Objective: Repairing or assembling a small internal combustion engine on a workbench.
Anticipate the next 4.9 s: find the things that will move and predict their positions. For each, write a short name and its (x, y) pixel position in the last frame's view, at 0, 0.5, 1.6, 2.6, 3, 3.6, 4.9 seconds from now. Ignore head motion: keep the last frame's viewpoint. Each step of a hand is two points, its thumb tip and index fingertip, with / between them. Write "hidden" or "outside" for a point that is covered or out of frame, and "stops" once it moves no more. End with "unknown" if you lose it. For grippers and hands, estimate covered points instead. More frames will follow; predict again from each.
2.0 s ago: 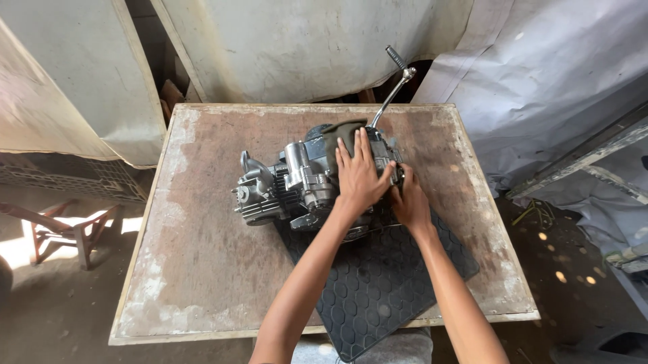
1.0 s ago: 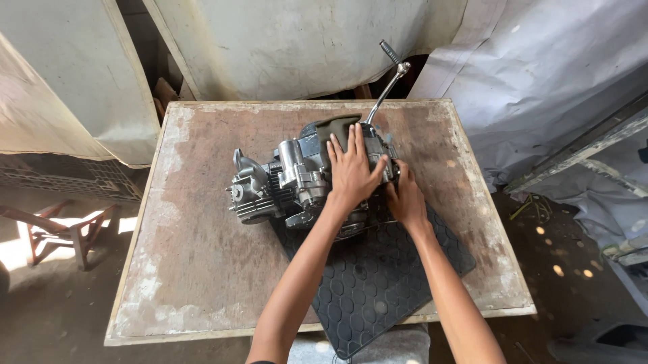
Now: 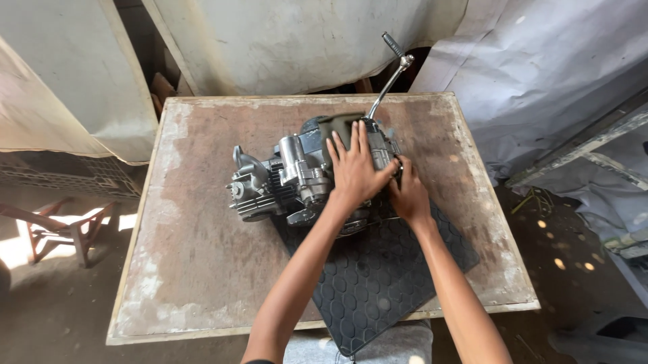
dark olive cloth: (341, 134) (340, 135) (348, 142) (342, 138) (347, 155) (342, 141) (340, 147)
left hand: (395, 166)/(360, 123) (396, 165)/(364, 128) (397, 190)/(381, 140) (394, 170)/(376, 123) (400, 200)/(384, 152) (384, 167)/(373, 125) (395, 181)/(359, 144)

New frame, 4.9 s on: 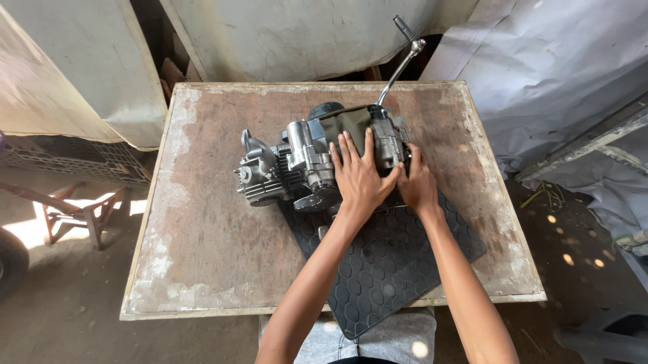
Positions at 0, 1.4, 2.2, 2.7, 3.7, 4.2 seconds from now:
left hand: (402, 166)/(367, 129) (405, 180)/(369, 134) (398, 158)/(366, 122) (401, 178)/(368, 139) (396, 173)/(368, 140) (398, 146)/(372, 115)

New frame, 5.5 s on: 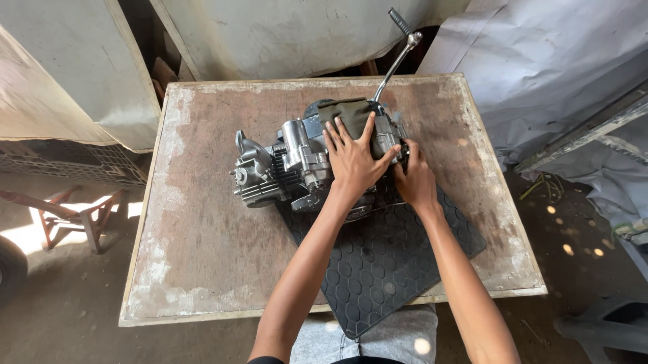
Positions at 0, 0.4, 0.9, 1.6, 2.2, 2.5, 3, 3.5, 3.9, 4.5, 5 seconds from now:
dark olive cloth: (345, 120) (349, 137) (342, 119) (354, 130) (347, 117) (351, 117) (357, 116) (402, 151) (407, 146) (369, 151) (377, 140)
left hand: (400, 149)/(371, 111) (396, 176)/(365, 141) (399, 134)/(368, 97) (400, 162)/(384, 122) (388, 149)/(378, 112) (390, 156)/(382, 116) (357, 137)/(370, 104) (389, 111)/(392, 96) (326, 119)/(319, 112) (323, 128)/(317, 125) (324, 134)/(318, 129)
right hand: (399, 162)/(404, 139) (398, 163)/(404, 138) (398, 162)/(403, 140) (400, 163)/(404, 142) (399, 163)/(403, 144) (403, 166)/(406, 149) (400, 170)/(408, 157) (426, 128)/(440, 108) (369, 135)/(389, 108) (354, 127)/(371, 96) (351, 125)/(364, 104)

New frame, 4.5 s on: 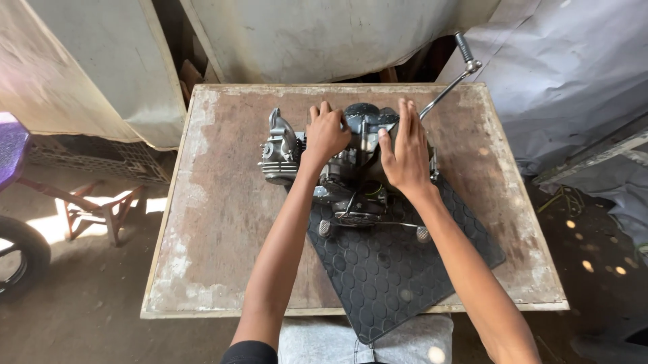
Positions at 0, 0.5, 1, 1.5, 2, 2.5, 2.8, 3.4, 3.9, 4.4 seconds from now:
dark olive cloth: (395, 154) (401, 144) (410, 149) (403, 141) (413, 145) (413, 155) (409, 156) (410, 156) (411, 149) (412, 142)
right hand: (382, 130)/(400, 99) (376, 128)/(389, 107) (362, 172)/(386, 140) (373, 131)/(393, 106) (386, 155)/(398, 128) (402, 134)/(420, 120) (402, 136)/(422, 123) (395, 148)/(418, 134) (410, 113)/(418, 109) (380, 158)/(402, 134)

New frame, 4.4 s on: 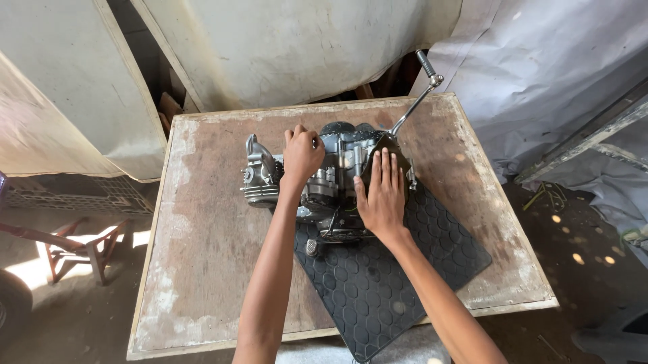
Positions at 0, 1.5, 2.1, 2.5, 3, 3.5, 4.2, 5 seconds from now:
right hand: (357, 176)/(376, 152) (366, 133)/(383, 119) (372, 155)/(388, 139) (363, 170)/(376, 150) (379, 129)/(389, 122) (357, 189)/(380, 161) (382, 124)/(391, 119) (368, 180)/(381, 153)

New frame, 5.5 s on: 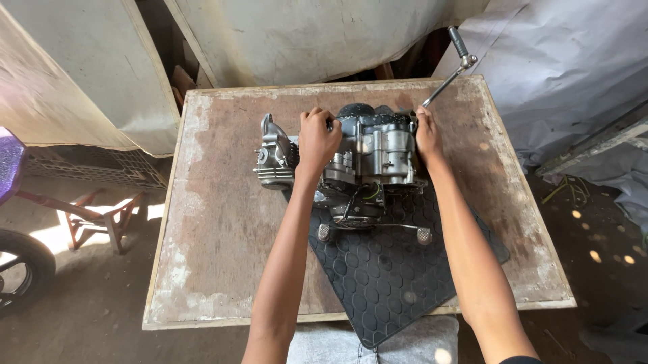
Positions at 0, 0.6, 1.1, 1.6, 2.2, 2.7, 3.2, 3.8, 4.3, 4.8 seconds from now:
dark olive cloth: (417, 142) (412, 150) (412, 155) (410, 135) (406, 171) (410, 138) (414, 135) (394, 165) (404, 134) (412, 137)
right hand: (417, 110)/(417, 105) (395, 157)/(414, 133) (379, 160)/(400, 133) (411, 110)/(413, 101) (380, 189)/(401, 159) (389, 128)/(404, 109) (407, 121)/(416, 110) (363, 189)/(387, 151) (392, 117)/(405, 93) (407, 126)/(419, 107)

